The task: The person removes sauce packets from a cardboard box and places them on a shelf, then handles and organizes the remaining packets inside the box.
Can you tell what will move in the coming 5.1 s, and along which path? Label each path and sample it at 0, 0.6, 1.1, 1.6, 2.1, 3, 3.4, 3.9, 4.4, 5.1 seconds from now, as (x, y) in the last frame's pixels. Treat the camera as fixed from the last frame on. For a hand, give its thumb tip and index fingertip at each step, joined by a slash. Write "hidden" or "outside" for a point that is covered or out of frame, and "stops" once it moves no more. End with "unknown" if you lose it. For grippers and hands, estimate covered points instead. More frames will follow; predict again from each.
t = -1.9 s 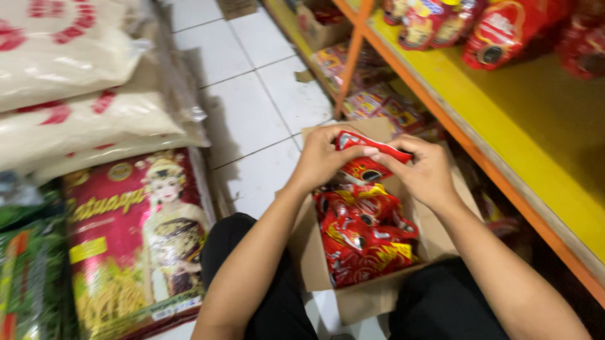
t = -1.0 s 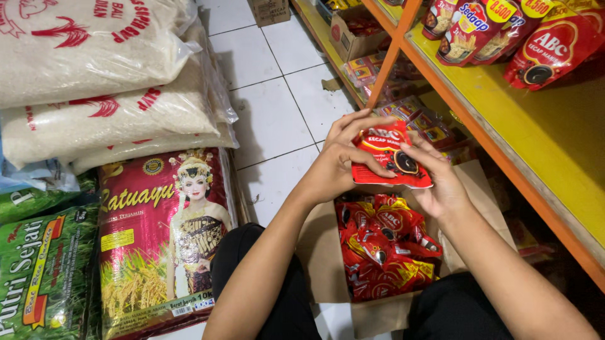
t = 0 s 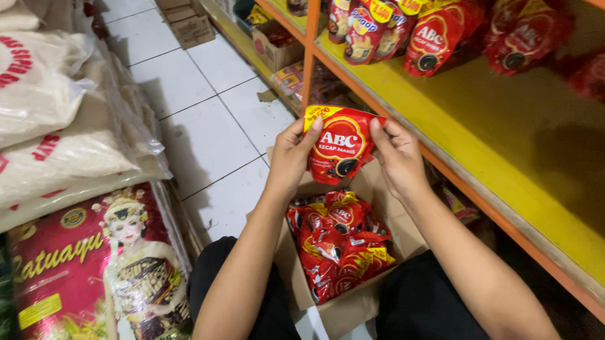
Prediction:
red ABC soy sauce pouch: (338, 144) (365, 99) (420, 36) (416, 35) (427, 31) hidden hidden hidden (432, 31) (432, 31)
red ABC soy sauce pouch: hidden hidden hidden hidden hidden hidden (325, 230) (333, 217) (363, 147) (360, 120)
left hand: (318, 123)/(327, 126) (337, 77)/(347, 76) (371, 105)/(372, 77) (377, 118)/(379, 90) (371, 115)/(372, 87) (320, 159)/(318, 150) (321, 162)/(320, 155) (325, 152)/(328, 146) (346, 146)/(353, 136) (344, 110)/(345, 96)
right hand: (375, 123)/(361, 122) (387, 98)/(379, 103) (431, 43)/(428, 52) (400, 51)/(445, 43) (409, 51)/(458, 42) (339, 170)/(340, 162) (330, 233)/(335, 233) (340, 221)/(335, 216) (375, 129)/(375, 123) (384, 129)/(375, 120)

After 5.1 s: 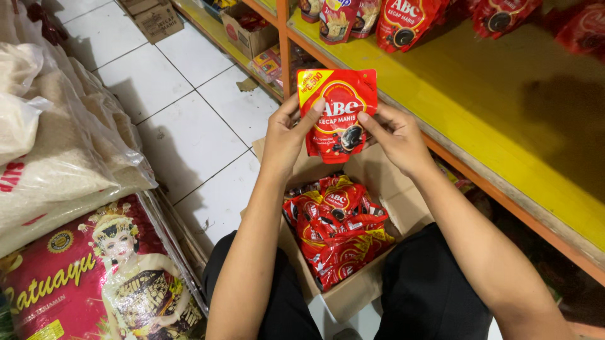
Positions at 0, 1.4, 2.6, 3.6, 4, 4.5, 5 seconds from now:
red ABC soy sauce pouch: (337, 113) (329, 110) (374, 17) hidden hidden hidden (372, 51)
left hand: (319, 106)/(319, 91) (307, 90)/(318, 80) (333, 86)/(342, 84) (328, 131)/(332, 127) (310, 156)/(314, 155) (305, 154)/(305, 145) (317, 150)/(318, 146)
right hand: (363, 120)/(354, 111) (346, 121)/(341, 115) (357, 48)/(400, 30) (376, 73)/(393, 65) (315, 203)/(319, 183) (337, 169)/(334, 160) (338, 160)/(343, 154)

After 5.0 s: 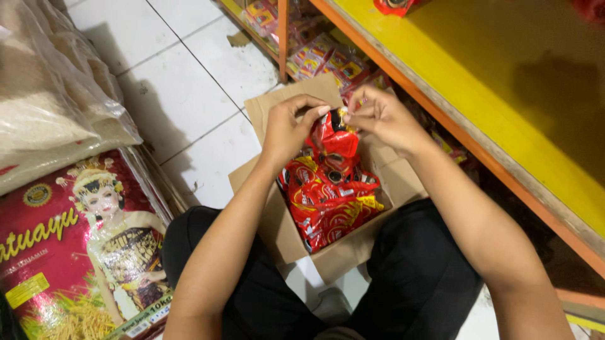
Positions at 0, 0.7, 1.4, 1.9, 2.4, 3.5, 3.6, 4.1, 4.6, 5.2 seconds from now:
red ABC soy sauce pouch: (335, 137) (327, 114) (322, 110) (341, 94) (329, 108) outside outside outside stops
left hand: (325, 108)/(326, 104) (310, 95)/(312, 94) (295, 81)/(296, 83) (331, 118)/(337, 111) (306, 78)/(316, 77) (298, 35)/(324, 43) (298, 36)/(323, 45) (304, 43)/(328, 55) (300, 55)/(330, 63) (294, 104)/(317, 104)
right hand: (346, 119)/(351, 114) (337, 132)/(344, 123) (368, 81)/(358, 98) (363, 92)/(365, 75) (349, 100)/(355, 81) outside outside/(386, 2) (380, 25)/(400, 7) (385, 57)/(399, 32) (343, 158)/(328, 133)

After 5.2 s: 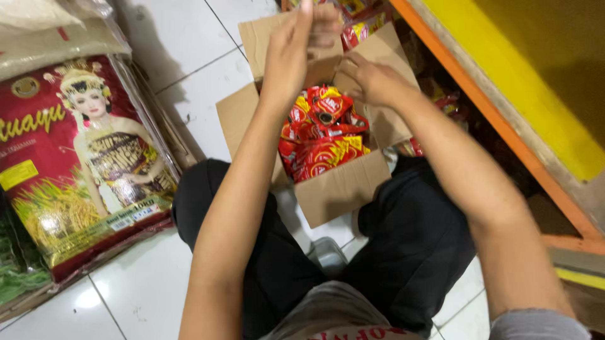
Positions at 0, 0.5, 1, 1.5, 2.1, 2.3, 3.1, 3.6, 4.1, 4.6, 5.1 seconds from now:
red ABC soy sauce pouch: (327, 105) (327, 105) (327, 105) (327, 105) (335, 109) (330, 107) (260, 120) (247, 92) (229, 85) (243, 89) (255, 95)
left hand: (307, 11)/(332, 19) (322, 48)/(303, 32) (322, 52)/(307, 37) (340, 70)/(333, 51) (314, 87)/(303, 74) (316, 85)/(303, 74) (254, 109)/(242, 84) (277, 126)/(228, 74) (260, 121)/(216, 74) (259, 117)/(230, 77) (268, 123)/(239, 75)
right hand: (351, 96)/(338, 67) (327, 104)/(321, 83) (336, 97)/(324, 72) (346, 109)/(344, 92) (336, 120)/(337, 113) (336, 118)/(333, 111) (312, 109)/(307, 61) (291, 91)/(278, 79) (293, 101)/(280, 74) (301, 103)/(290, 77) (310, 107)/(299, 83)

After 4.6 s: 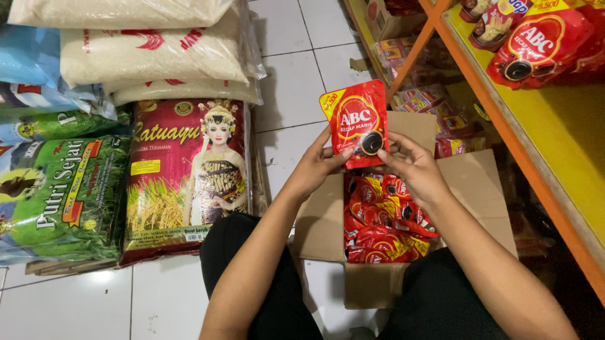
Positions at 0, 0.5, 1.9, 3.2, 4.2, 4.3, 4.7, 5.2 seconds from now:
red ABC soy sauce pouch: (356, 124) (363, 131) (373, 126) (500, 138) outside outside outside outside
left hand: (349, 153)/(337, 122) (355, 158)/(345, 122) (356, 134)/(365, 132) (463, 115)/(475, 120) (496, 113)/(495, 102) (495, 115)/(495, 102) (497, 114)/(496, 108) (482, 129)/(483, 123)
right hand: (382, 155)/(381, 135) (387, 162)/(384, 143) (405, 144)/(395, 133) (505, 148)/(492, 145) (580, 103)/(596, 106) (546, 106)/(587, 108) (553, 99)/outside (574, 113)/outside

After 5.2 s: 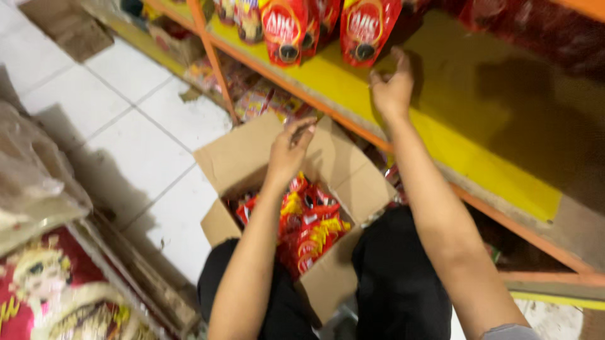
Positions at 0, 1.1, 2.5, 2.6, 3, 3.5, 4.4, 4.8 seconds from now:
red ABC soy sauce pouch: hidden (313, 205) (277, 131) (275, 126) (275, 115) (345, 47) (358, 36) hidden
left hand: (313, 130)/(313, 121) (259, 189)/(263, 182) (254, 151)/(262, 140) (251, 145)/(261, 136) (249, 130)/(259, 122) (273, 96)/(290, 89) (286, 116)/(307, 117) (289, 156)/(292, 147)
right hand: (373, 70)/(394, 47) (329, 201)/(321, 201) (326, 164)/(317, 150) (320, 157)/(312, 144) (309, 141)/(305, 134) (365, 57)/(358, 71) (346, 67)/(390, 35) (327, 140)/(341, 123)

